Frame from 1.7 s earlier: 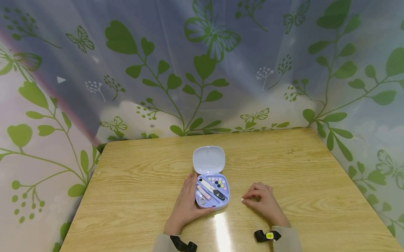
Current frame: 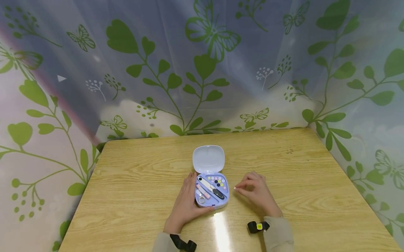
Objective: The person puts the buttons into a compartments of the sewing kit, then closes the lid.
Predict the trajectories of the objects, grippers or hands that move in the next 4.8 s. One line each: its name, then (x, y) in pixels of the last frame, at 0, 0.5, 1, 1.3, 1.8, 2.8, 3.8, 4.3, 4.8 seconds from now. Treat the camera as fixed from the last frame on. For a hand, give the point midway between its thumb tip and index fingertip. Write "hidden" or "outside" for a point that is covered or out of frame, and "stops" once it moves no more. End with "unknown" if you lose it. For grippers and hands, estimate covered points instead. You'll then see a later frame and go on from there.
small white button: (235, 188) (227, 185) (222, 185) (221, 186) (221, 185) hidden hidden hidden hidden
pale lavender sewing kit lid: (208, 159) (208, 159) (208, 159) (208, 159) (208, 159) (208, 159) (209, 159) (209, 162) (209, 170)
right hand: (235, 186) (227, 183) (221, 184) (220, 185) (220, 185) (225, 168) (222, 150) (223, 155) (219, 165)

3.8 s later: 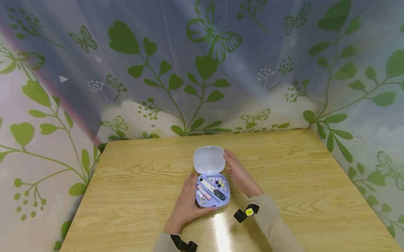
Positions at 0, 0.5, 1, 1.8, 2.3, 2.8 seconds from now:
pale lavender sewing kit lid: (210, 160) (210, 163) (210, 171) (212, 185) (212, 189) (212, 189)
right hand: (223, 150) (223, 156) (220, 165) (221, 182) (221, 186) (221, 187)

